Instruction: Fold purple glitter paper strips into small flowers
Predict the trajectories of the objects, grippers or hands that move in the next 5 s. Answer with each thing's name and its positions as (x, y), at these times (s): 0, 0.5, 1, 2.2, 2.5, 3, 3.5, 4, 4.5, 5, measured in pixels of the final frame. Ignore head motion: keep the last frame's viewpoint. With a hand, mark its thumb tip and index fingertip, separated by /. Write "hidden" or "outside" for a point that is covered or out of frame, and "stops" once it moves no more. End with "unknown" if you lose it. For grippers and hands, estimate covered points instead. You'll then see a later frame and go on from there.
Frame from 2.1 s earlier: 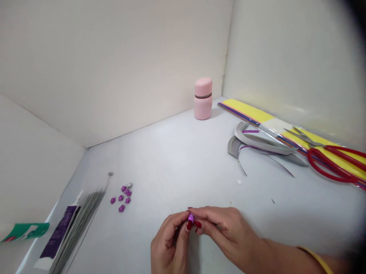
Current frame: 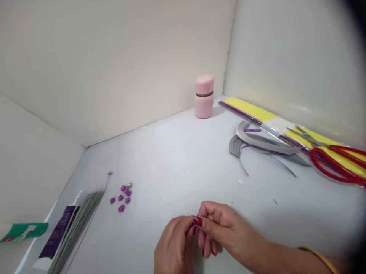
small purple glitter paper flower: (194, 224) (196, 225) (194, 221) (194, 219) (194, 223) (193, 221) (192, 221) (192, 220) (195, 216) (191, 219)
right hand: (194, 215)/(199, 230) (195, 214)/(201, 232) (203, 225)/(196, 233) (204, 226)/(196, 234) (203, 226)/(187, 222) (199, 223)/(188, 224) (198, 224)/(189, 226) (198, 225)/(190, 227) (198, 220)/(190, 221) (197, 225)/(190, 221)

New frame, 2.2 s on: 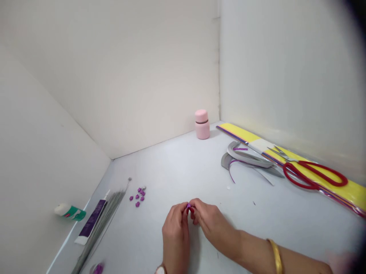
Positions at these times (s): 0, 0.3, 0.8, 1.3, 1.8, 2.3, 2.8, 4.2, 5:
right hand: (195, 211)/(190, 215) (193, 206)/(184, 206) (191, 206)/(184, 208) (190, 207)/(185, 211) (191, 209)/(186, 212) (191, 207)/(187, 209) (190, 208)/(186, 208) (192, 207)/(184, 210) (192, 207)/(183, 207)

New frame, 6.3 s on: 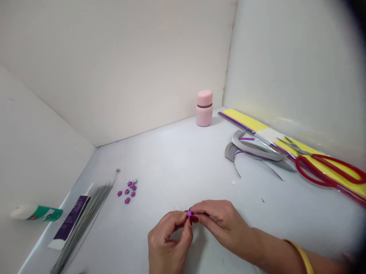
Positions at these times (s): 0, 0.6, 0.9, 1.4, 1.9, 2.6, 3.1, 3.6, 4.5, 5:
left hand: (188, 221)/(193, 221) (189, 216)/(191, 215) (189, 215)/(190, 212) (186, 219)/(191, 212) (187, 220)/(194, 221) (187, 214)/(193, 209) (184, 217)/(193, 209) (187, 222)/(196, 214) (184, 219)/(193, 206) (185, 222)/(192, 216)
right hand: (196, 215)/(187, 220) (194, 214)/(183, 211) (195, 213)/(186, 215) (196, 212)/(188, 214) (197, 215)/(188, 218) (193, 201)/(193, 219) (192, 210)/(188, 219) (196, 214)/(188, 222) (194, 214)/(187, 215) (197, 215)/(188, 218)

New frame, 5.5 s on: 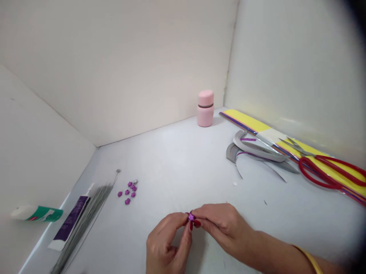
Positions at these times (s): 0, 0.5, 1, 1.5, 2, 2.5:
left hand: (187, 225)/(195, 221) (188, 223)/(194, 225) (185, 223)/(191, 216) (189, 226)/(194, 225) (188, 223)/(193, 218) (193, 223)/(199, 214)
right hand: (199, 219)/(190, 225) (199, 221)/(192, 229) (197, 216)/(188, 220) (199, 220)/(191, 229) (192, 213)/(192, 221) (192, 214)/(195, 221)

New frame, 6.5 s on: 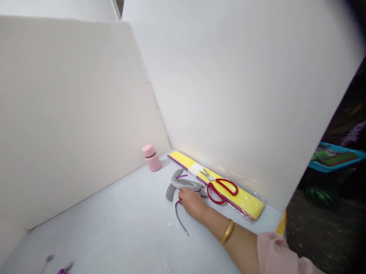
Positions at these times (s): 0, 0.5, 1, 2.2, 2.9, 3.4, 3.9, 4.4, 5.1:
purple glitter paper strip with white back: (176, 207) (167, 207) (136, 269) (108, 252) (104, 235) (98, 234) (100, 241) (102, 240) (103, 238)
right hand: (178, 202)/(177, 195) (174, 202)/(174, 197) (141, 258)/(141, 261) (136, 244)/(135, 253) (123, 236)/(127, 242) (122, 239)/(128, 240) (121, 247)/(126, 241) (121, 246)/(127, 241) (123, 242)/(130, 237)

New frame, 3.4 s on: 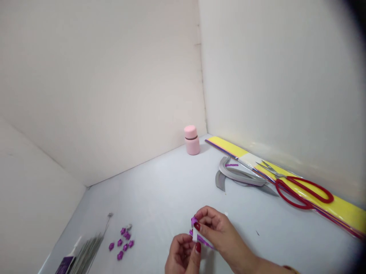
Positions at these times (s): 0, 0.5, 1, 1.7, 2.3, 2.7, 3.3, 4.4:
purple glitter paper strip with white back: (195, 223) (193, 230) (193, 228) (194, 226) (201, 209) (223, 178) (227, 178) (191, 263)
right hand: (192, 223)/(196, 224) (191, 231)/(191, 223) (190, 229)/(192, 224) (191, 225)/(195, 221) (198, 211)/(201, 207) (221, 180)/(225, 175) (223, 188)/(224, 181) (196, 270)/(192, 266)

